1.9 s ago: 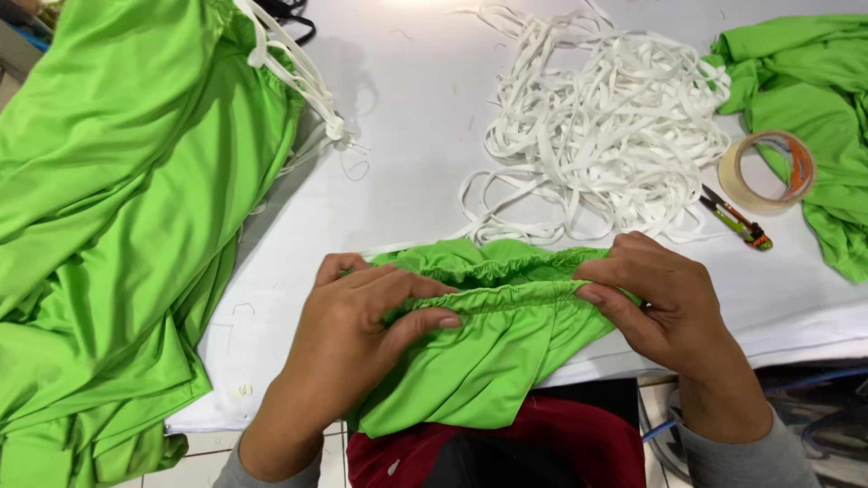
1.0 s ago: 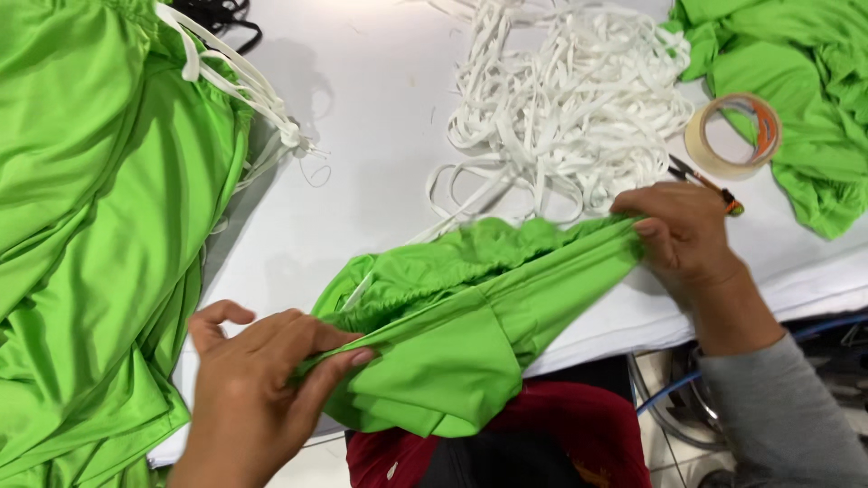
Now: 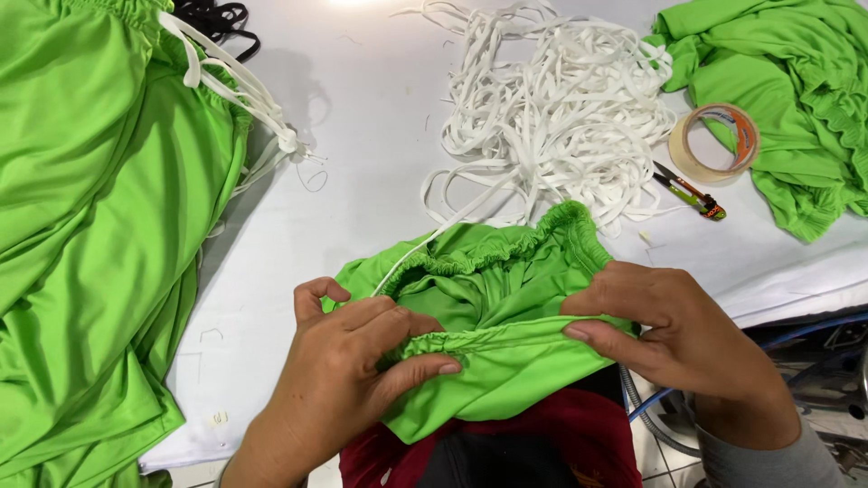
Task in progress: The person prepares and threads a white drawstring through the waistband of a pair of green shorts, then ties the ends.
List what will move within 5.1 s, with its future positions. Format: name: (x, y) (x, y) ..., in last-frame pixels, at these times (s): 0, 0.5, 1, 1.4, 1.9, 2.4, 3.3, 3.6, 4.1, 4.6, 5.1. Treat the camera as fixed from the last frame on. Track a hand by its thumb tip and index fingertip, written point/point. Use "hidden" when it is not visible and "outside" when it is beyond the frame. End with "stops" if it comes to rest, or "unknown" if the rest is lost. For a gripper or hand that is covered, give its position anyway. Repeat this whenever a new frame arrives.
green shorts: (481, 325) (479, 315) (483, 330) (478, 330) (469, 306) (486, 315) (498, 299) (471, 335) (483, 331) (473, 328) (469, 328)
white drawstring: (420, 247) (420, 247) (420, 247) (420, 247) (419, 156) (532, 100) (367, 277) (377, 342) (392, 326) (392, 271) (393, 278)
left hand: (454, 376)/(431, 340) (481, 362)/(464, 345) (371, 404)/(352, 410) (426, 412)/(413, 399) (454, 228)/(438, 226) (464, 270)/(465, 250) (430, 365)/(435, 256) (359, 357)/(355, 316) (433, 310)/(436, 286) (420, 289)/(435, 282) (408, 279)/(426, 298)
right hand: (576, 338)/(561, 326) (532, 356)/(535, 338) (682, 239)/(653, 243) (520, 220)/(501, 187) (410, 137)/(417, 141) outside/(582, 2) (586, 233)/(562, 216) (589, 257)/(569, 245) (559, 273)/(576, 285) (554, 282)/(574, 291) (542, 288)/(537, 298)

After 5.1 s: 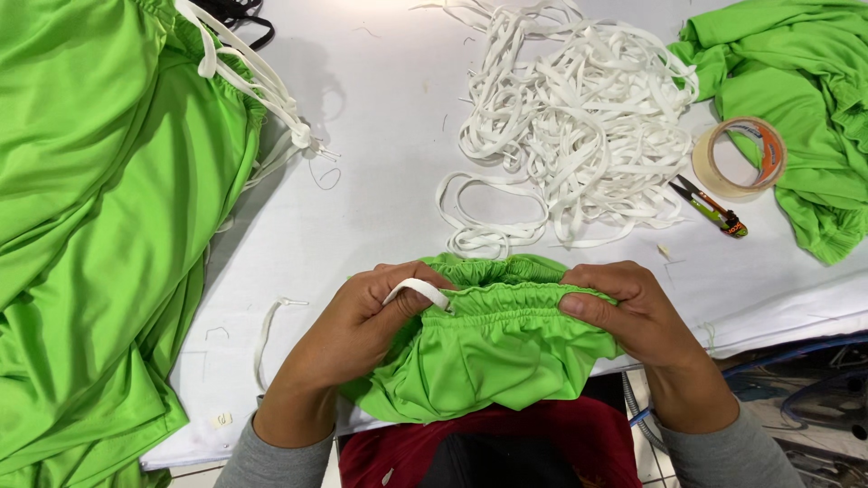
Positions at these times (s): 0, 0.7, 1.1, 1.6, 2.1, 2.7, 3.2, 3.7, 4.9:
green shorts: (488, 339) (474, 338) (488, 328) (483, 318) (537, 314) (517, 320) (593, 293) (544, 305) (544, 305)
white drawstring: (418, 287) (418, 250) (399, 301) (390, 166) (432, 208) (296, 241) (372, 232) (447, 298) (484, 283)
metal threading needle: hidden (456, 269) (450, 297) (347, 155) (332, 200) (133, 208) (192, 235) (286, 345) (387, 333)
thread snips: (711, 207) (711, 207) (711, 207) (711, 207) (711, 207) (711, 207) (711, 207) hidden (687, 191)
left hand: (432, 289)/(449, 308) (386, 294)/(351, 288) (498, 311)/(510, 293) (326, 137)/(373, 134) (277, 153)/(314, 172) (77, 183)/(109, 206) (96, 202)/(144, 224) (299, 302)/(304, 292) (396, 316)/(401, 300)
right hand: (566, 302)/(560, 311) (560, 292)/(553, 299) (529, 331)/(524, 316) (597, 297)/(592, 279) (689, 299)/(702, 277) (695, 368)/(694, 327) (787, 264)/(786, 256) (590, 268)/(588, 265) (702, 215)/(707, 206)

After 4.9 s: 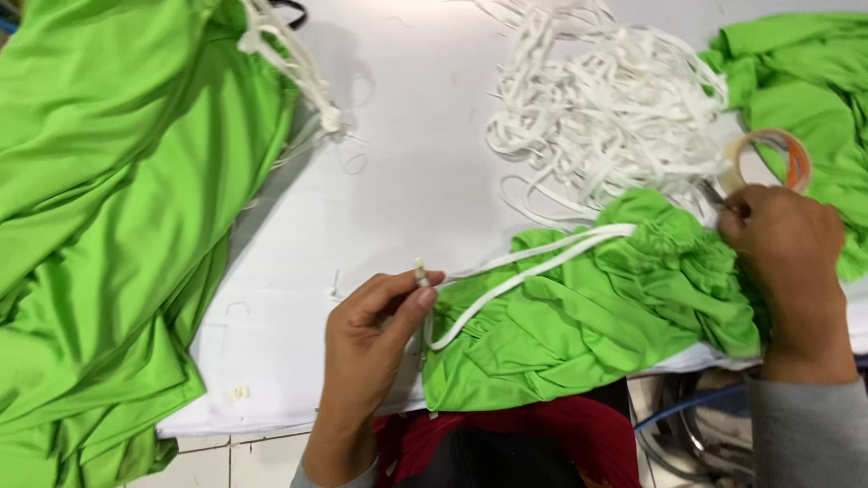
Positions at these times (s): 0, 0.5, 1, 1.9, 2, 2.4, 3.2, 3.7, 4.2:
white drawstring: (522, 275) (513, 272) (520, 266) (551, 248) (553, 246) stops
thread snips: (719, 201) (692, 188) (613, 223) (458, 290) (461, 290) (459, 290) (467, 288) stops
left hand: (432, 303)/(437, 287) (436, 289)/(434, 266) (438, 288)/(436, 270) (433, 285)/(427, 265) (434, 284)/(429, 265) (439, 288)/(438, 271) stops
right hand: (731, 226)/(735, 218) (725, 203)/(710, 176) unknown

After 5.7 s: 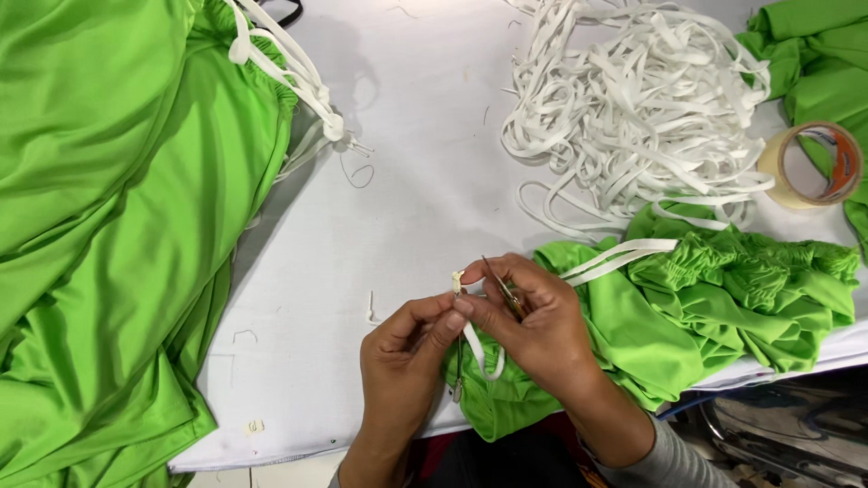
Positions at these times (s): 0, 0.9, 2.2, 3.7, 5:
white drawstring: (590, 268) (592, 267) (603, 266) (497, 330) (529, 300)
metal threading needle: (458, 346) (459, 309) (448, 287) (433, 283) (355, 261)
thread snips: (507, 290) (502, 294) (521, 282) (526, 263) (515, 381)
left hand: (459, 325)/(457, 306) (455, 312)/(476, 315) (456, 297)/(456, 292) (443, 279)/(437, 271) (385, 261)/(392, 252)
right hand: (461, 308)/(468, 291) (486, 297)/(483, 284) (484, 292)/(485, 288) (501, 274)/(508, 259) (489, 376)/(471, 385)

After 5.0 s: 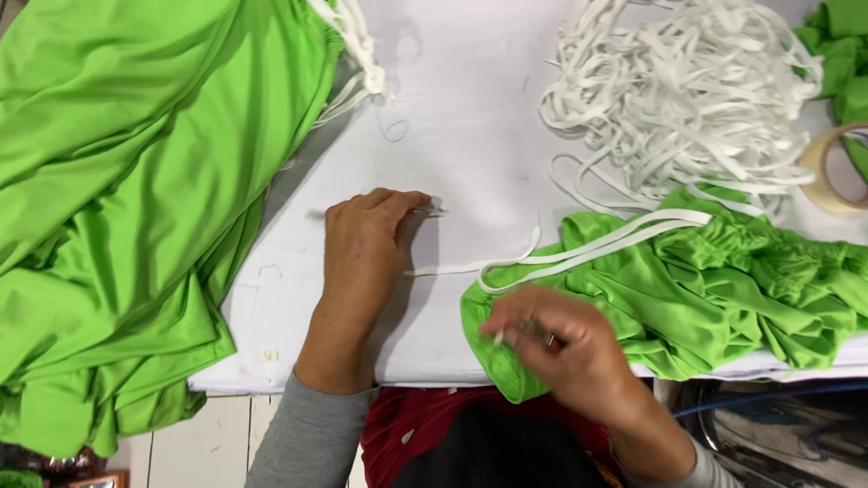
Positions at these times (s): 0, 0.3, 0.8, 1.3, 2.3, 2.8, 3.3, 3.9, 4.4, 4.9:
white drawstring: (563, 258) (563, 258) (549, 264) (593, 262) (544, 268) (600, 294) (642, 303) (646, 277) (691, 249) (636, 266)
thread snips: (536, 335) (491, 402) (499, 438) (588, 384) (536, 135) stops
left hand: (418, 211)/(425, 204) (385, 234)/(385, 231) (408, 265)/(396, 265) (527, 252)/(515, 248) (562, 257)/(541, 240) (607, 279)/(607, 269) (678, 291)/(664, 290) (651, 259)/(642, 274) (647, 250)/(662, 261) (660, 278)/(660, 259)
right hand: (510, 330)/(492, 334) (491, 408)/(457, 403) (475, 456)/(519, 441) (561, 395)/(561, 372) (560, 249)/(567, 239) (606, 293)/(638, 276) (686, 297)/(687, 271) (689, 387)/(659, 373) (712, 269)/(685, 262) (627, 248)/(629, 238)

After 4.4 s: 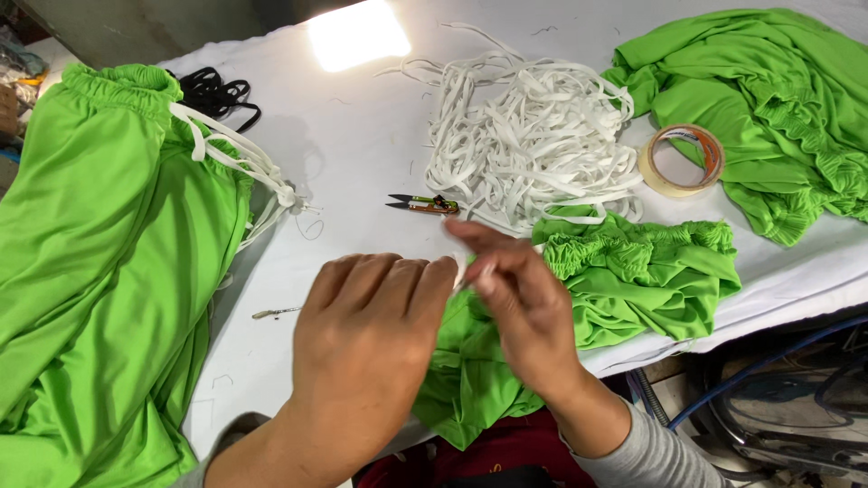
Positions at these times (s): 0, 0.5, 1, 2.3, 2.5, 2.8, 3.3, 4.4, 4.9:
green shorts: (590, 298) (590, 298) (590, 298) (590, 298) (590, 298) (590, 298) (590, 298) (440, 229) (206, 241)
white drawstring: (461, 274) (458, 295) (472, 284) (444, 296) (431, 299) (430, 306) (535, 279) hidden hidden
left hand: (430, 284)/(438, 289) (460, 299)/(458, 285) (469, 291)/(464, 272) (399, 294)/(407, 291) (372, 296)/(382, 296) (369, 291)/(376, 295) (551, 299)/(535, 232) outside (273, 381)/(35, 342)
right hand: (484, 283)/(473, 283) (464, 280)/(466, 272) (487, 298)/(488, 290) (463, 321)/(457, 280) (476, 309)/(464, 300) (488, 324)/(473, 313) (703, 248)/(710, 214) (528, 215)/(459, 127) unknown

